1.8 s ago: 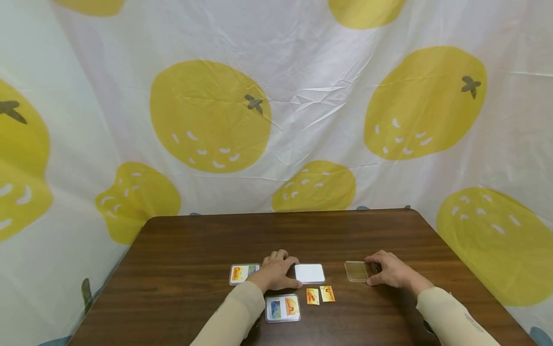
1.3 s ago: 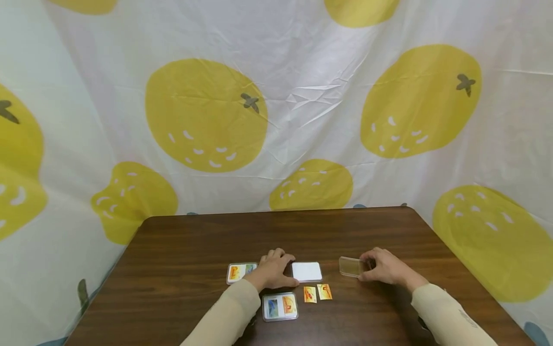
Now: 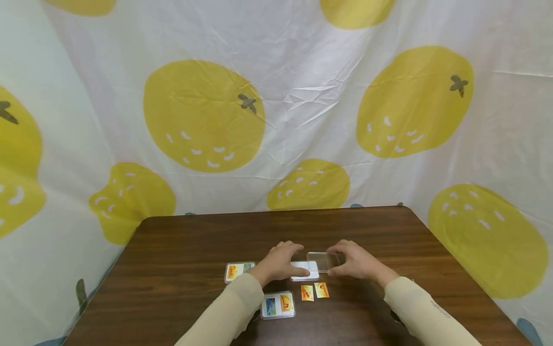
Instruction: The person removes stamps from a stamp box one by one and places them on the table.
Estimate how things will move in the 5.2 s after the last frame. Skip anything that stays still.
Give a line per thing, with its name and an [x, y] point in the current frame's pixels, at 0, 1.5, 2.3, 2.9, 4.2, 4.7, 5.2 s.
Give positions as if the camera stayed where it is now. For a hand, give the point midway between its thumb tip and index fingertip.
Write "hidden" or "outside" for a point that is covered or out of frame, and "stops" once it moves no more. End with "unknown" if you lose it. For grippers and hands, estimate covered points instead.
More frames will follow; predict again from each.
clear plastic lid: [322, 262] [303, 268] stops
left hand: [308, 255] [296, 265] stops
right hand: [327, 257] [313, 263] stops

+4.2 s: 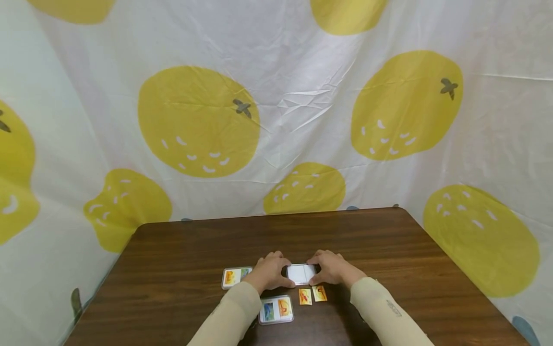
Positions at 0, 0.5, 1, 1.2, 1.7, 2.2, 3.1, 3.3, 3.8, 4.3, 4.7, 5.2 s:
left hand: [295, 269] [295, 269] [295, 269] [295, 269] [295, 264] [284, 259] [274, 270] [272, 276] [265, 293] [265, 302] stops
right hand: [309, 268] [310, 268] [309, 268] [309, 268] [310, 265] [308, 262] [302, 269] [300, 274] [295, 288] [289, 295] [286, 298] [285, 300]

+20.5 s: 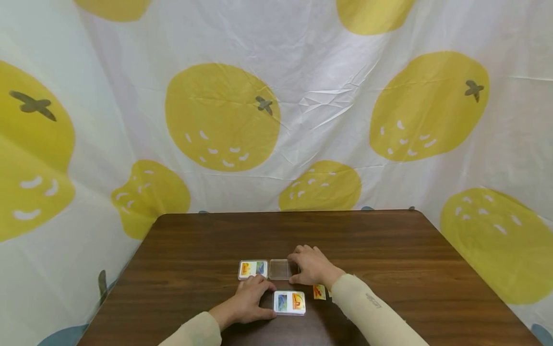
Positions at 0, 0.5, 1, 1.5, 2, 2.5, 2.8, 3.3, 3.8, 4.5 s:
right hand: [291, 264] [291, 264] [296, 261] [302, 266] [305, 271] [306, 281] [304, 284] stops

